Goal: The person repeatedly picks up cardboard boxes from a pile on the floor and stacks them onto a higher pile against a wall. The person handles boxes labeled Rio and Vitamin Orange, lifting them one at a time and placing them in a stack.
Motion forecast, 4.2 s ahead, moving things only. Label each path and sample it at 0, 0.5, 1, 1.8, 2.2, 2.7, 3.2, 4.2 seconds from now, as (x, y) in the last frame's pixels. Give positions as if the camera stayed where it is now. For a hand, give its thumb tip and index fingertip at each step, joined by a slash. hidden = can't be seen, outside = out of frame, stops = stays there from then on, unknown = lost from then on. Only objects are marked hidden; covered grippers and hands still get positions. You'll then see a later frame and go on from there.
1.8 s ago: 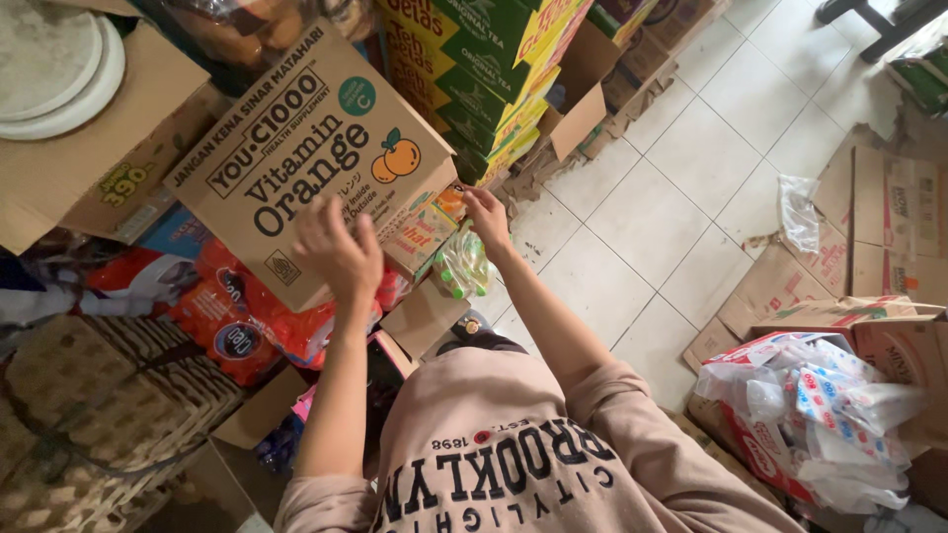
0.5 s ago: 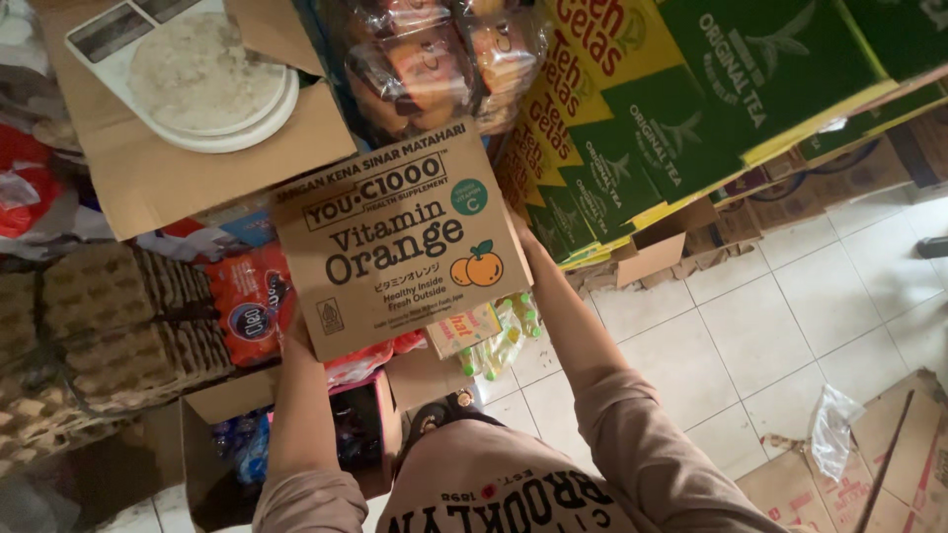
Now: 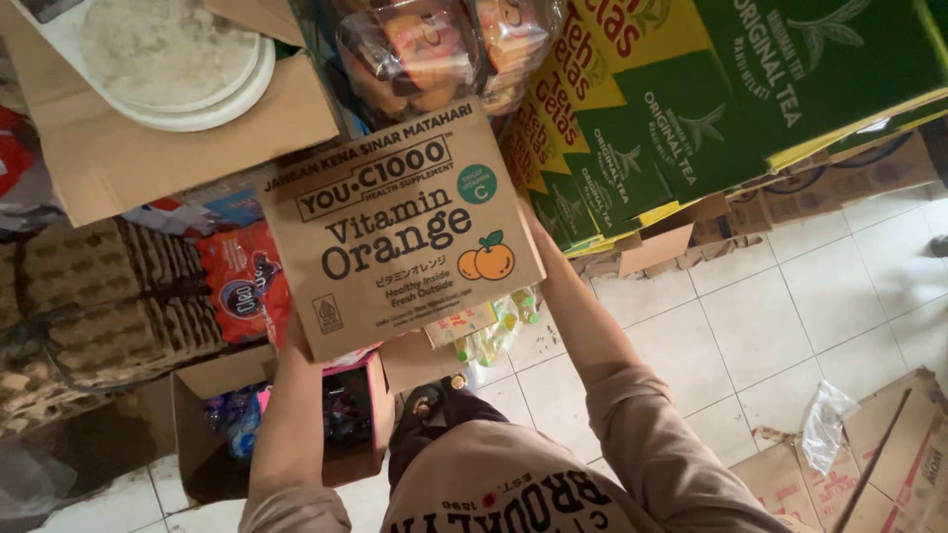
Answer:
brown Vitamin Orange cardboard box: (400, 230) (425, 225) (427, 223) (425, 217) (416, 221) (396, 227) (383, 226) (381, 264)
small green and yellow carton: (461, 324) (461, 324) (461, 324) (461, 324) (461, 324) (420, 327) (395, 329) (406, 236)
left hand: (300, 257)/(333, 251) (321, 249)/(352, 242) (310, 239)/(341, 228) (322, 279)/(356, 281) (409, 339)/(447, 331) (416, 319)/(436, 298) (390, 324)/(416, 303) (442, 358)/(458, 357)
right hand: (495, 196)/(481, 191) (516, 197)/(499, 191) (522, 194)/(504, 188) (529, 232)/(505, 231) (522, 229)/(500, 225) (505, 236)/(486, 229) (483, 256)/(468, 245) (508, 297)/(489, 298)

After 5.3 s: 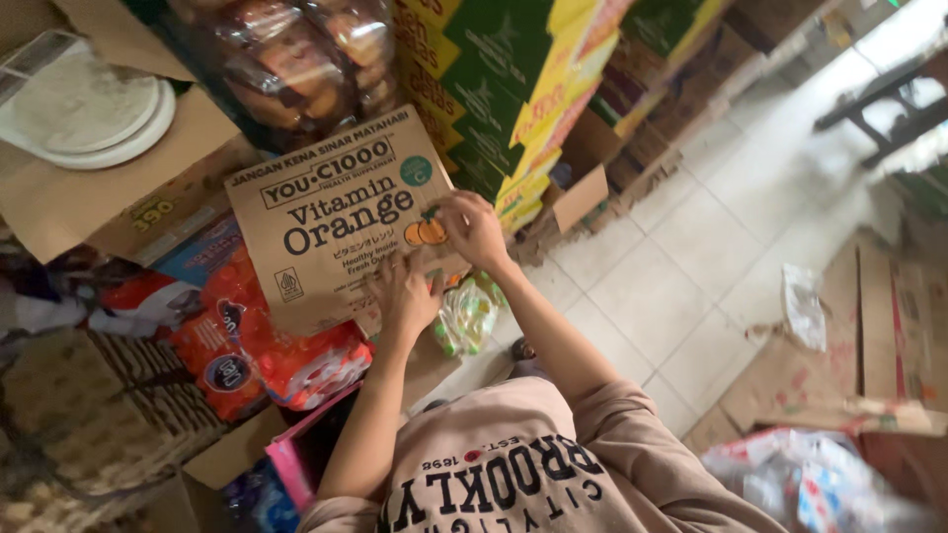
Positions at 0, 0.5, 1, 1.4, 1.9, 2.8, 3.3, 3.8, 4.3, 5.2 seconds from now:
left hand: (442, 277)/(419, 250) (428, 143)/(395, 125) (440, 132)/(413, 116) (463, 220)/(449, 215) (571, 361)/(562, 358) (741, 442)/(735, 452) (850, 435)/(846, 455) (876, 439)/(873, 461) outside outside
right hand: (444, 215)/(442, 200) (433, 126)/(419, 116) (446, 129)/(418, 122) (482, 210)/(452, 215) (592, 351)/(564, 357) (749, 420)/(734, 445) (831, 419)/(829, 446) (845, 431)/(836, 449) (895, 484)/(882, 499) outside

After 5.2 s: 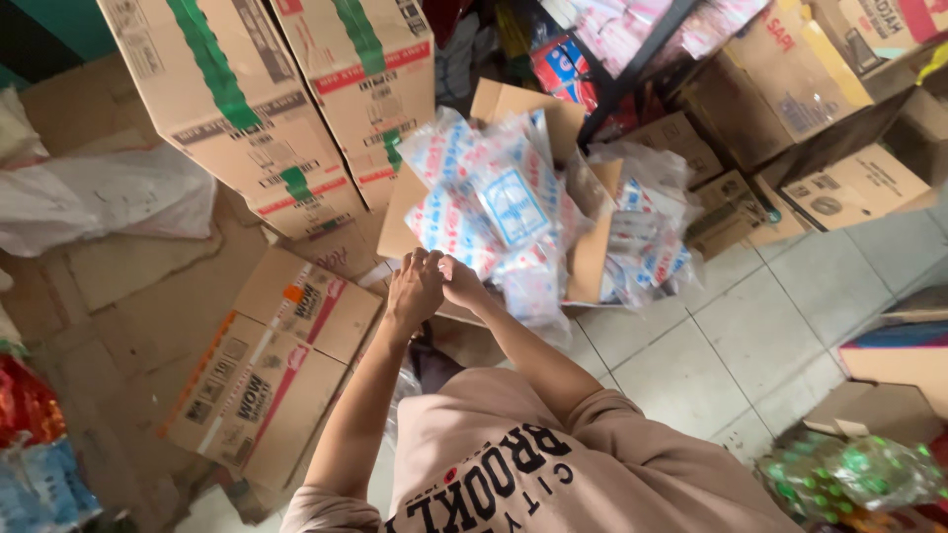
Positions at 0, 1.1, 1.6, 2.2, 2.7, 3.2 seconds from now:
left hand: (439, 277)/(439, 257) (394, 180)/(396, 160) (381, 140)/(391, 119) (375, 74)/(403, 46) (374, 83)/(401, 59) (385, 90)/(396, 73)
right hand: (437, 274)/(437, 264) (409, 203)/(422, 187) (401, 179)/(403, 165) (396, 176)/(408, 160) (396, 175)/(410, 154) (388, 242)/(433, 222)

